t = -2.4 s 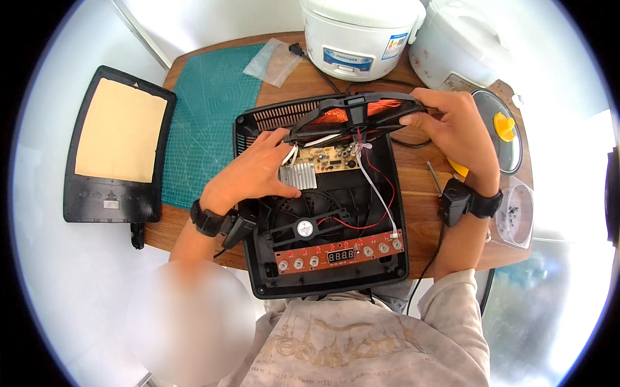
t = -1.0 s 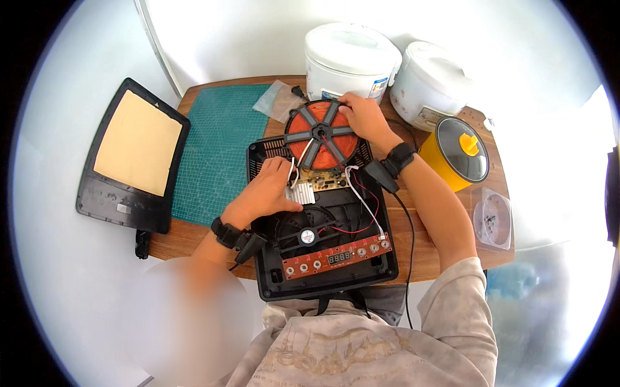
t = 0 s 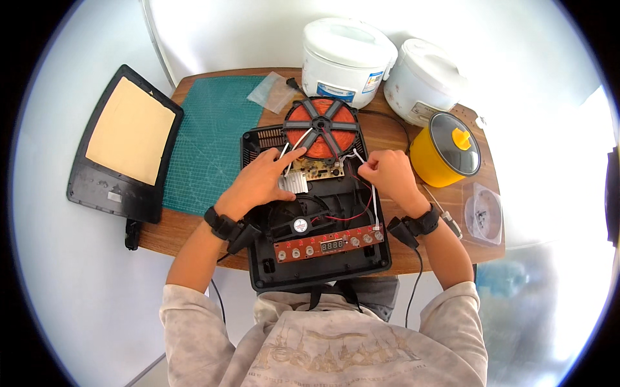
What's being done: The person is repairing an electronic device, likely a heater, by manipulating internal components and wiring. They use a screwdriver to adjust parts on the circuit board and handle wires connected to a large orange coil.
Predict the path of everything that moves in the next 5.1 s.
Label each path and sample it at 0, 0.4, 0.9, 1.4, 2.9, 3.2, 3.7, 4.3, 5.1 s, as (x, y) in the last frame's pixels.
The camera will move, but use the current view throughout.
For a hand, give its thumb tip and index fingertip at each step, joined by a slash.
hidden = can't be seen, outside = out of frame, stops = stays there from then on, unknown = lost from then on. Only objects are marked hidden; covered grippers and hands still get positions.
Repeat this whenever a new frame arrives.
white ribbon cable: (371, 179) (381, 180) (381, 175) (380, 175) (386, 190) (383, 189) (378, 188) stops
right hand: (364, 166)/(371, 170) (377, 173)/(383, 177) (379, 171)/(371, 162) (368, 176)/(370, 168) (377, 180)/(373, 187) (374, 177)/(372, 181) (366, 178)/(373, 177) stops

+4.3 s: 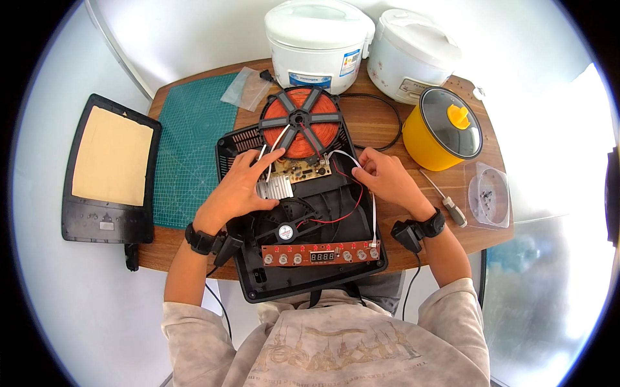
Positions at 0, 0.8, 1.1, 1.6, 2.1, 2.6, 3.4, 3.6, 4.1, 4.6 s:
white ribbon cable: (368, 180) (368, 180) (368, 180) (368, 182) (362, 191) (359, 197) stops
small metal screw: hidden hidden hidden hidden hidden hidden hidden hidden (492, 208) (462, 232)
left hand: (272, 206)/(282, 150) (271, 206)/(282, 150) (272, 206)/(283, 150) (270, 205)/(281, 150) (263, 203)/(276, 149) stops
right hand: (355, 171)/(363, 167) (355, 172)/(364, 167) (356, 172)/(364, 167) (354, 174)/(362, 168) (363, 193)/(370, 174) (511, 199)/(510, 198) (487, 204)/(486, 205) (486, 205)/(486, 205) (492, 210)/(494, 206) (464, 232)/(470, 225)

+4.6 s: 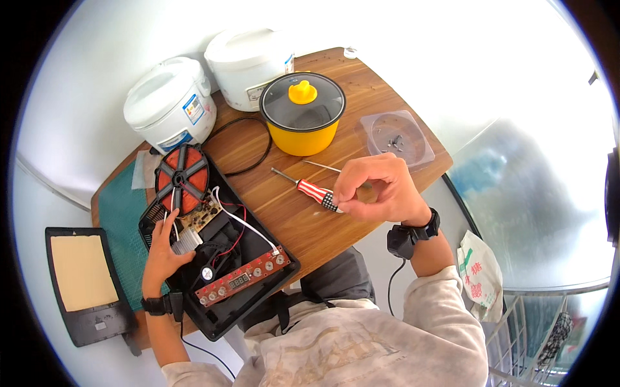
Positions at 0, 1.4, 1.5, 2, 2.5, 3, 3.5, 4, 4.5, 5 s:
small metal screw: (335, 204) hidden hidden hidden hidden (223, 203) stops
right hand: (338, 203)/(340, 193) (232, 203)/(235, 199) (233, 198)/(235, 196) (236, 198)/(238, 197) (237, 199)/(240, 197) (230, 205)/(236, 201) (231, 201)/(233, 199) (234, 204)/(233, 200) (233, 201)/(235, 197) (233, 200)/(237, 193)

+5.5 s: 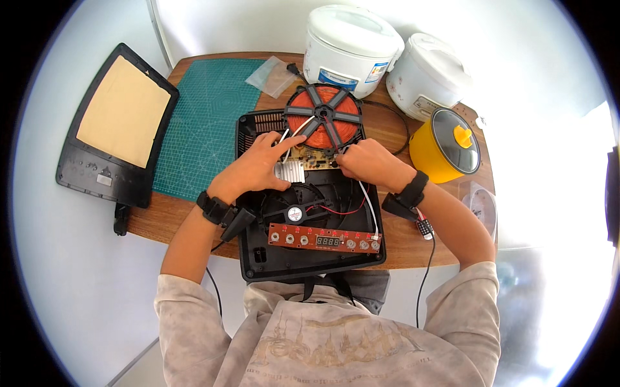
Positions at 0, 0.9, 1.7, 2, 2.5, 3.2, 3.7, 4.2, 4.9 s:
screwdriver with American flag handle: (418, 214) (418, 214) (418, 214) (435, 210) (396, 134) (387, 139) stops
right hand: (345, 168)/(351, 166) (347, 165)/(354, 163) (412, 239)/(428, 215) (435, 221)/(444, 208) (390, 117)/(404, 108) (386, 124)/(398, 119) (388, 121)/(397, 118) stops

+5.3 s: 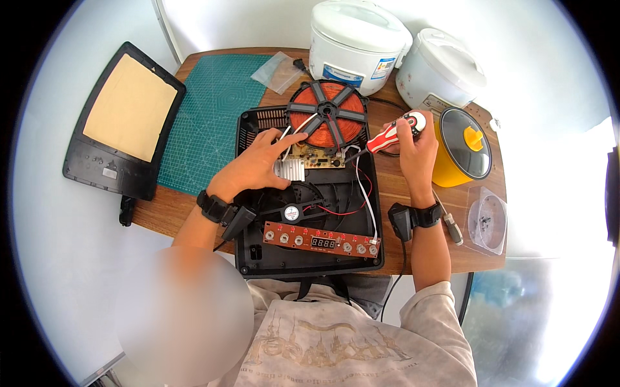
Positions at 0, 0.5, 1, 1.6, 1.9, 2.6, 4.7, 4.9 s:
screwdriver with American flag handle: (388, 136) (388, 136) (388, 140) (387, 141) (389, 142) (387, 141) (360, 137) (350, 145)
right hand: (398, 119)/(403, 117) (399, 119)/(404, 117) (397, 129)/(401, 119) (397, 133)/(400, 121) (400, 133)/(403, 119) (397, 134)/(400, 121) (354, 136)/(357, 116) (350, 144)/(359, 128)

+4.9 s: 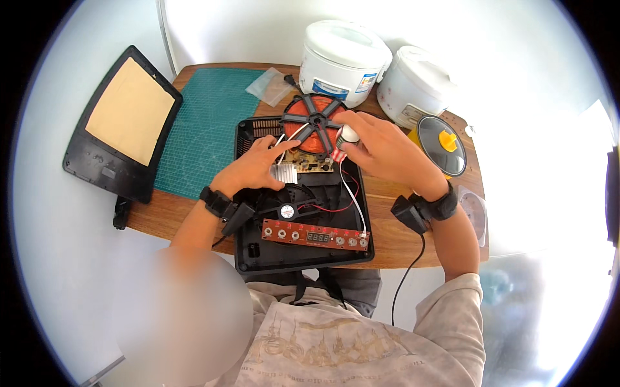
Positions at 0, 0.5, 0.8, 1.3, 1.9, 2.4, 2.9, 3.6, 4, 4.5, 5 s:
right hand: (342, 145)/(349, 132) (332, 138)/(338, 125) (336, 138)/(343, 114) (330, 143)/(337, 119) (340, 133)/(353, 115) (344, 131)/(355, 122) (348, 138)/(352, 122) (340, 129)/(349, 116) (341, 139)/(350, 125) (353, 143)/(353, 125) (352, 145)/(354, 124)

